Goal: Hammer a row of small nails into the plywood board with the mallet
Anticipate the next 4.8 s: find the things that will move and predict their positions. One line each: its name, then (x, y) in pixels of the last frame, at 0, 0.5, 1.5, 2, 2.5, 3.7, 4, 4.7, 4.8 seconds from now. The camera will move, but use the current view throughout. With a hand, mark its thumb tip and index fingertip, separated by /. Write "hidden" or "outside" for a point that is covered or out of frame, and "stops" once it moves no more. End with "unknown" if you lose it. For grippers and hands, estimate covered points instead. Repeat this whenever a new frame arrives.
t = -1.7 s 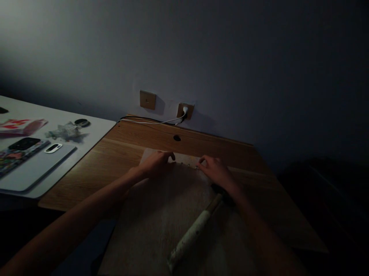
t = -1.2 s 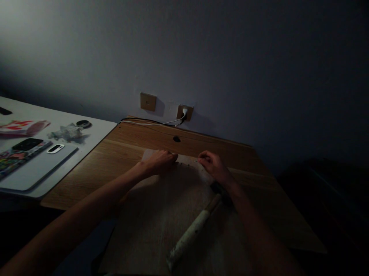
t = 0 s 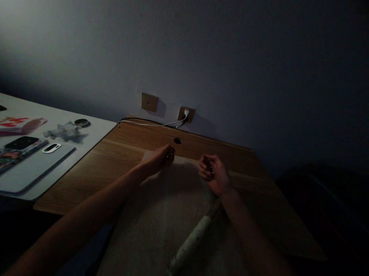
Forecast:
mallet with white-wrapped handle: (204, 222) (204, 222) (204, 222) (204, 222) (204, 222) (204, 222) (205, 222) (210, 225) (221, 232)
left hand: (173, 149)/(171, 154) (172, 147)/(175, 153) (172, 151)/(177, 156) (171, 145)/(173, 154) (174, 147)/(175, 156) (174, 200)/(183, 196) (174, 188)/(179, 188) (171, 184)/(174, 186) (186, 177)/(190, 179)
right hand: (205, 154)/(201, 164) (183, 170)/(181, 170) (166, 145)/(161, 147) (167, 146)/(162, 146) (180, 153)/(176, 152) (205, 224)/(203, 207) (202, 223)/(200, 209) (201, 222)/(201, 216) (212, 226)/(213, 217)

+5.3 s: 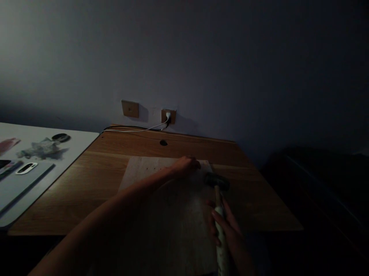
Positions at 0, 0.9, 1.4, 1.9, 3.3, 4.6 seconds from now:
mallet with white-wrapped handle: (220, 215) (222, 209) (212, 199) (213, 201) (217, 207) (205, 199)
small metal nail: (181, 170) (200, 167) (199, 165) (198, 165) hidden hidden
left hand: (194, 168)/(200, 170) (195, 171)/(202, 166) (196, 171)/(202, 164) (196, 171)/(202, 165) (188, 170)/(194, 168) (187, 170)/(194, 164)
right hand: (211, 207)/(210, 196) (214, 197)/(214, 199) (204, 191)/(206, 180) (205, 191)/(208, 182) (209, 198)/(213, 186) (198, 192)/(201, 180)

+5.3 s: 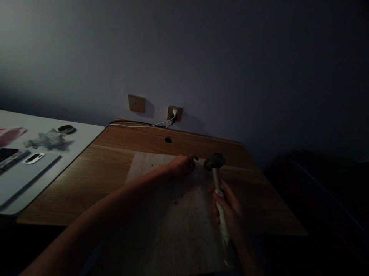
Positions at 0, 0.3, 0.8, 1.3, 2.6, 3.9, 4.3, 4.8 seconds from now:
mallet with white-wrapped handle: (220, 199) (227, 208) (222, 195) (225, 206) (223, 209) (205, 200) (213, 215) (213, 215)
left hand: (190, 168)/(198, 161) (178, 179)/(180, 178) (175, 192)/(175, 187) (172, 193)/(174, 187) (185, 167)/(189, 166) (182, 167)/(189, 161) (174, 198)/(177, 192) (175, 185)/(179, 186)
right hand: (212, 190)/(215, 178) (219, 199)/(221, 187) (214, 187)/(216, 175) (217, 196)/(220, 184) (216, 200)/(220, 187) (199, 193)/(201, 178) (207, 209)/(209, 195) (208, 209)/(208, 195)

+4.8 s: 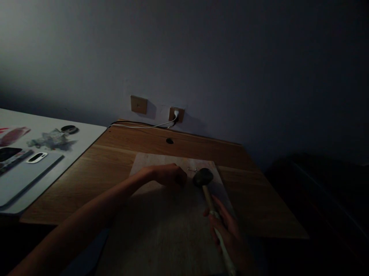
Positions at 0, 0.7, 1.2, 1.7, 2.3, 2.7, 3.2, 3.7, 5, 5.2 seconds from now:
mallet with white-wrapped handle: (214, 217) (213, 217) (214, 218) (211, 216) (202, 199) (199, 199) (199, 197) (209, 210) (211, 218) (209, 213)
left hand: (177, 186)/(180, 188) (178, 166)/(181, 166) (178, 167)/(182, 167) (178, 167)/(182, 168) (178, 168)/(185, 164) (180, 169)/(184, 162) (181, 169)/(185, 162) (182, 179)/(184, 174) (171, 167)/(175, 167) (172, 167)/(175, 167)
right hand: (209, 210)/(210, 196) (208, 210)/(209, 197) (209, 210)/(210, 196) (206, 210)/(207, 195) (195, 191)/(197, 178) (192, 191)/(193, 178) (192, 191)/(193, 177) (204, 205)/(205, 191) (206, 212)/(207, 198) (202, 208)/(204, 192)

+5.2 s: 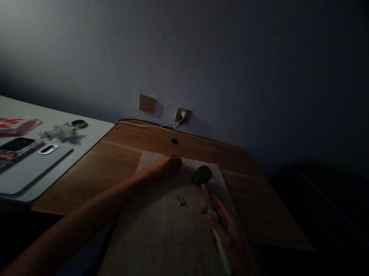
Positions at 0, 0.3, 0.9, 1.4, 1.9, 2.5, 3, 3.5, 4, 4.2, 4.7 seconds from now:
mallet with white-wrapped handle: (213, 215) (200, 201) (195, 198) (208, 213) (210, 219) (210, 219) (209, 219) (209, 219) (193, 200) (189, 197) (189, 197)
small metal nail: hidden hidden hidden hidden hidden (166, 162) (169, 162) (171, 163) stops
left hand: (176, 167)/(179, 168) (176, 167)/(182, 163) (177, 167)/(183, 158) (173, 182)/(178, 180) (172, 196)/(175, 198) (166, 167)/(170, 169) (167, 166)/(170, 168) (168, 167)/(175, 167) (169, 167)/(176, 162) stops
right hand: (206, 210)/(208, 194) (194, 194)/(195, 180) (189, 191)/(191, 177) (203, 207)/(202, 192) (207, 214)/(207, 199) (207, 213)/(207, 199) (206, 213)/(207, 198) (206, 213)/(206, 199) (188, 193)/(188, 178) (184, 190)/(185, 176) (182, 191)/(184, 176)

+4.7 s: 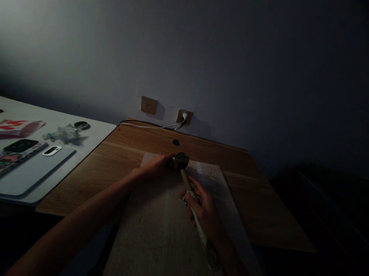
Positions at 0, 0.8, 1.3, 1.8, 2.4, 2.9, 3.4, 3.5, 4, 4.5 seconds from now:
mallet with white-wrapped handle: (192, 198) (211, 222) (210, 224) (210, 225) (210, 223) (186, 196) (186, 196) (191, 200) (209, 218) (208, 219)
small metal nail: (186, 202) (186, 202) (186, 202) (186, 202) (186, 202) hidden hidden hidden hidden (156, 160)
left hand: (171, 167)/(177, 160) (183, 199)/(187, 201) (166, 165)/(169, 165) (166, 166)/(169, 166) (165, 166)/(170, 161) (165, 166)/(172, 155) (165, 166)/(172, 156) (165, 166)/(172, 155) (186, 205)/(187, 210) (161, 164)/(165, 165)
right hand: (185, 192)/(186, 177) (206, 218)/(205, 202) (206, 220)/(206, 203) (207, 219)/(206, 204) (205, 217)/(205, 201) (180, 190)/(180, 175) (180, 191)/(180, 176) (186, 194)/(186, 179) (203, 213)/(203, 198) (201, 214)/(200, 201)

